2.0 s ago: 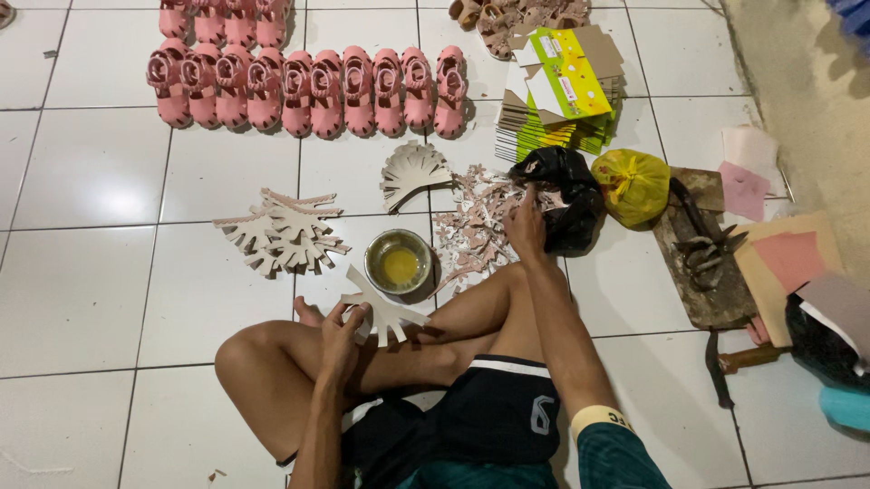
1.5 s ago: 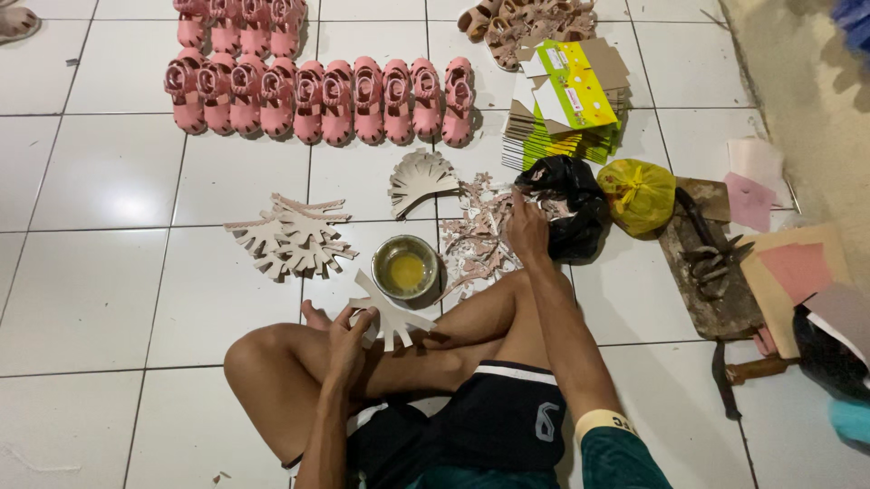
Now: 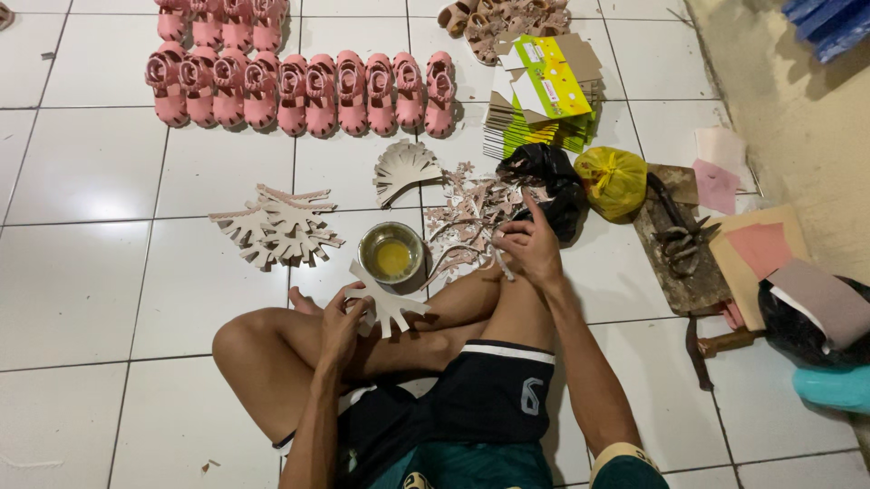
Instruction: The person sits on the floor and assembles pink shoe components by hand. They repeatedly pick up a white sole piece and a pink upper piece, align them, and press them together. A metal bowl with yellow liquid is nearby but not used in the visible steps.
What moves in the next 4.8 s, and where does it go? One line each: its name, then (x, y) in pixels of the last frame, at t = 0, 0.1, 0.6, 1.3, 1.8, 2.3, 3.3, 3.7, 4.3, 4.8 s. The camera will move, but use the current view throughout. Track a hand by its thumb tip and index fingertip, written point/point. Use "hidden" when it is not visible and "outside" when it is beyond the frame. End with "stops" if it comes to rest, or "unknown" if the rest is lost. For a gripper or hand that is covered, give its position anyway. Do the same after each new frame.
white fan-shaped shoe piece: (386, 302) (386, 302) (385, 302) (386, 302) (387, 303) (427, 302) (425, 308) (420, 309) (418, 306) (417, 302)
pink scalloped strip: hidden hidden hidden (511, 216) (517, 207) (468, 271) (425, 272) (417, 272) stops
left hand: (368, 299)/(367, 286) (368, 300)/(367, 287) (368, 299)/(367, 288) (367, 297)/(366, 287) (365, 294)/(368, 286) (399, 268)/(407, 266) (417, 285)/(417, 271) (404, 276)/(410, 269) (392, 267)/(398, 260) (399, 268)/(399, 257)
right hand: (497, 242)/(526, 193) (490, 242)/(527, 191) (495, 221)/(511, 187) (490, 222)/(506, 192) (507, 210)/(522, 190) (468, 271)/(483, 241) (432, 279)/(456, 245) (428, 286)/(458, 242) (426, 280)/(445, 247) (423, 283)/(441, 242)

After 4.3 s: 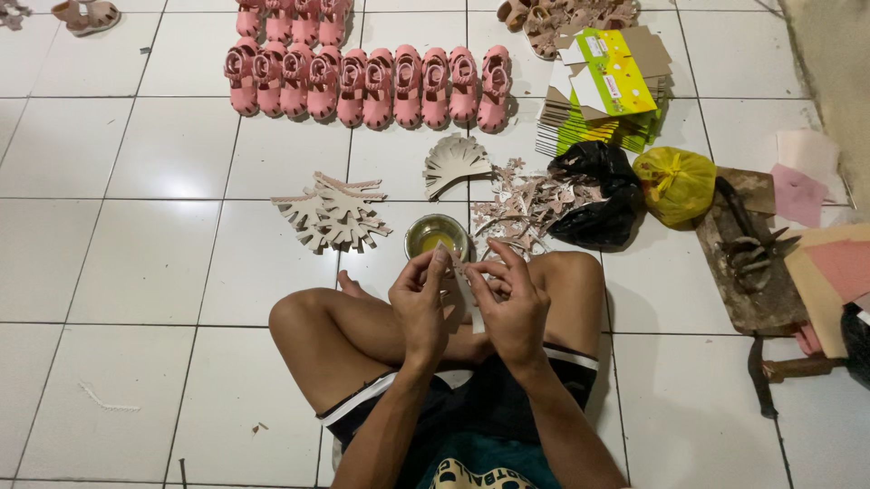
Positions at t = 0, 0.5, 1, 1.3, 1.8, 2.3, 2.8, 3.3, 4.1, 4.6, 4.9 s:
white fan-shaped shoe piece: (462, 296) (461, 292) (462, 291) (463, 286) (464, 280) (464, 280) (461, 280) (459, 281) (467, 288) (473, 304) (480, 308)
pink scalloped strip: (459, 264) (458, 258) (458, 263) (461, 263) (462, 265) (461, 265) (454, 265) (453, 266) (459, 273) (477, 279) (484, 279)
left hand: (439, 256)/(445, 250) (446, 258)/(446, 247) (439, 258)/(438, 247) (462, 275)/(461, 264) (444, 266)/(443, 260) (440, 268)/(438, 257) (448, 272)/(437, 260) (451, 274)/(439, 262) (443, 280)/(392, 254) (469, 290)/(471, 272) (473, 290)/(472, 279)
right hand: (472, 271)/(493, 239) (469, 274)/(489, 234) (472, 274)/(488, 236) (474, 269)/(488, 232) (496, 266)/(522, 229) (501, 262)/(542, 226) (500, 265)/(545, 228) (507, 260)/(537, 230) (492, 272)/(532, 225) (491, 277)/(516, 229) (495, 274)/(519, 230)

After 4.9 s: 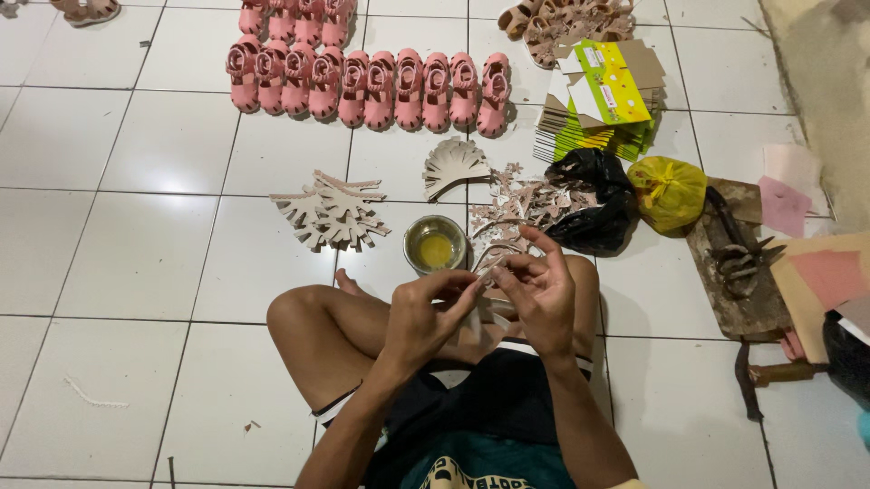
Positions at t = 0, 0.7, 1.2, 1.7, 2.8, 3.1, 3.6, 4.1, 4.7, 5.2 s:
white fan-shaped shoe piece: (483, 304) (479, 307) (482, 289) (480, 278) (478, 285) stops
left hand: (477, 287)/(476, 276) (479, 283)/(476, 277) (473, 304)/(442, 244) (460, 281)/(459, 272) (460, 267)/(467, 262) (447, 257)/(451, 246) (465, 272)/(465, 261) (461, 272)/(467, 267) (443, 257)/(452, 248) (442, 262)/(445, 243)

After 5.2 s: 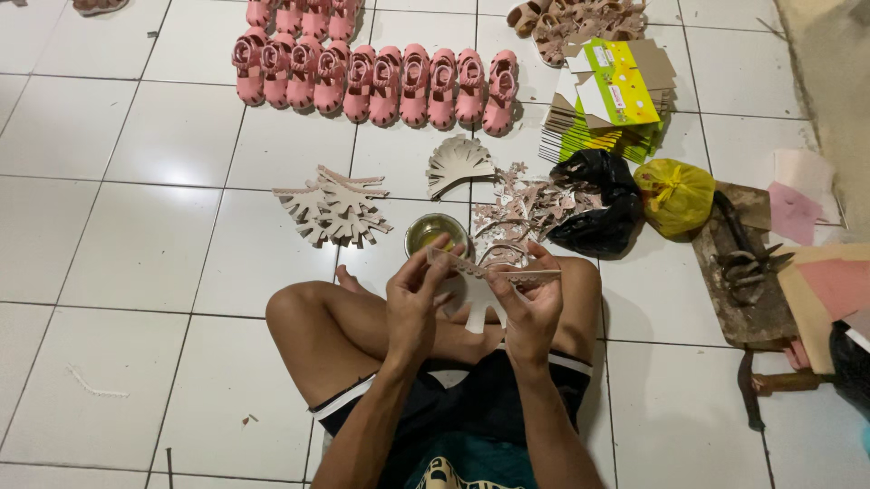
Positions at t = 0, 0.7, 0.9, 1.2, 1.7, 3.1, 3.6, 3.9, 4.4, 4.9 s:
white fan-shaped shoe piece: (477, 288) (472, 287) (472, 288) (470, 288) (470, 288) (454, 293) (452, 292) (440, 272) (431, 257) (357, 213)
pink scalloped strip: (485, 273) (473, 274) (473, 274) (471, 274) (471, 274) (472, 299) (466, 297) (455, 274) (444, 259) (376, 214)
left hand: (441, 263)/(445, 243) (470, 281)/(461, 260) (471, 282)/(460, 259) (471, 279)/(456, 252) (468, 279)/(452, 252) (465, 306)/(452, 282) (444, 302)/(434, 281) (433, 285)/(422, 265) (422, 272)/(411, 256) (360, 240)/(347, 224)
right hand: (494, 275)/(526, 244) (492, 275)/(520, 244) (493, 277)/(522, 246) (496, 275)/(523, 246) (524, 263)/(550, 240) (476, 280)/(504, 237) (500, 250)/(524, 213) (460, 284)/(475, 242) (451, 288)/(464, 248) (467, 297)/(482, 245)

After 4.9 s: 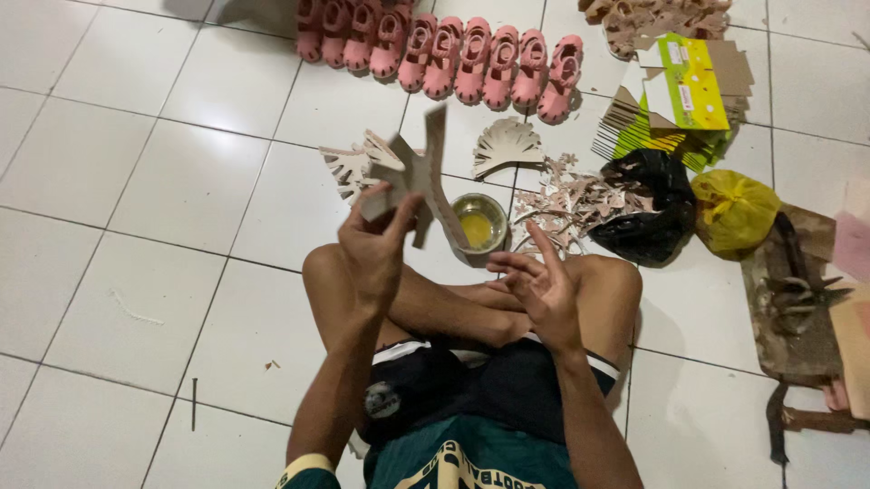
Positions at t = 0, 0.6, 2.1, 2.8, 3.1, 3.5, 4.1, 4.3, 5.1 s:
white fan-shaped shoe piece: (412, 177) (384, 161) stops
pink scalloped strip: (434, 179) (394, 153) stops
metal bowl of yellow liquid: (476, 225) (476, 225) (472, 221) (467, 212) (461, 202) (479, 214) (474, 211) (461, 204) (495, 224)
left hand: (415, 203)/(403, 185) (401, 203)/(385, 191) (493, 263)/(467, 213) (494, 244)/(454, 201) (484, 242)/(449, 200) (505, 251)/(463, 211) (497, 249)/(457, 207) (492, 240)/(445, 196) (514, 262)/(469, 206)
right hand: (511, 277)/(532, 227) (589, 244)/(536, 228) (530, 231)/(528, 192) (520, 246)/(521, 223) (541, 232)/(520, 229) (537, 236)/(532, 213) (524, 242)/(518, 219) (512, 251)/(510, 245) (509, 255)/(507, 247)

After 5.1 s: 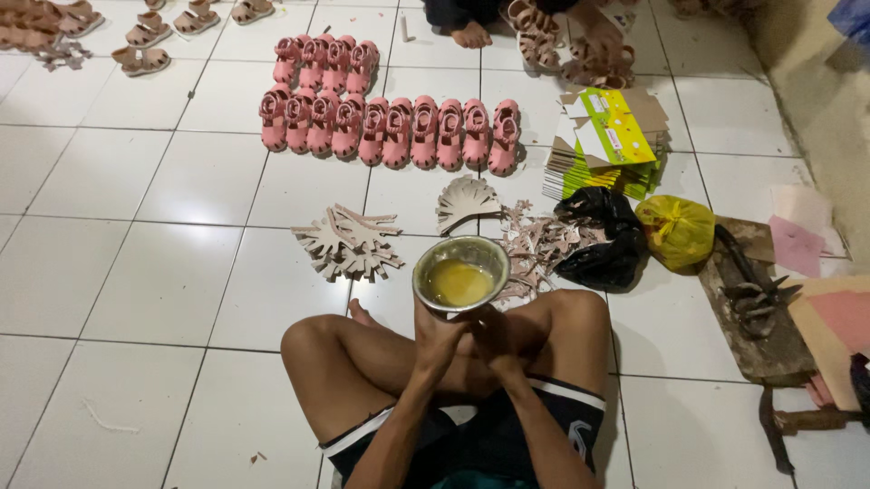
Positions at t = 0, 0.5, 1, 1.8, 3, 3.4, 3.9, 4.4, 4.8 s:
metal bowl of yellow liquid: (461, 276) (439, 265) (431, 272) stops
left hand: (481, 309)/(433, 263) (452, 284)/(426, 257) (451, 267)/(441, 243) (443, 265)/(391, 197) (439, 336)/(444, 253) (438, 298)/(450, 229) (476, 265)/(479, 256) (469, 209)/(455, 193) (460, 202)/(452, 192)
right hand: (480, 303)/(477, 295) (496, 318)/(491, 321) (435, 359)/(444, 336) (509, 299)/(488, 280) (576, 266)/(476, 239) (476, 303)/(466, 311) (525, 262)/(526, 255) (508, 265)/(507, 261) (505, 265)/(506, 252)

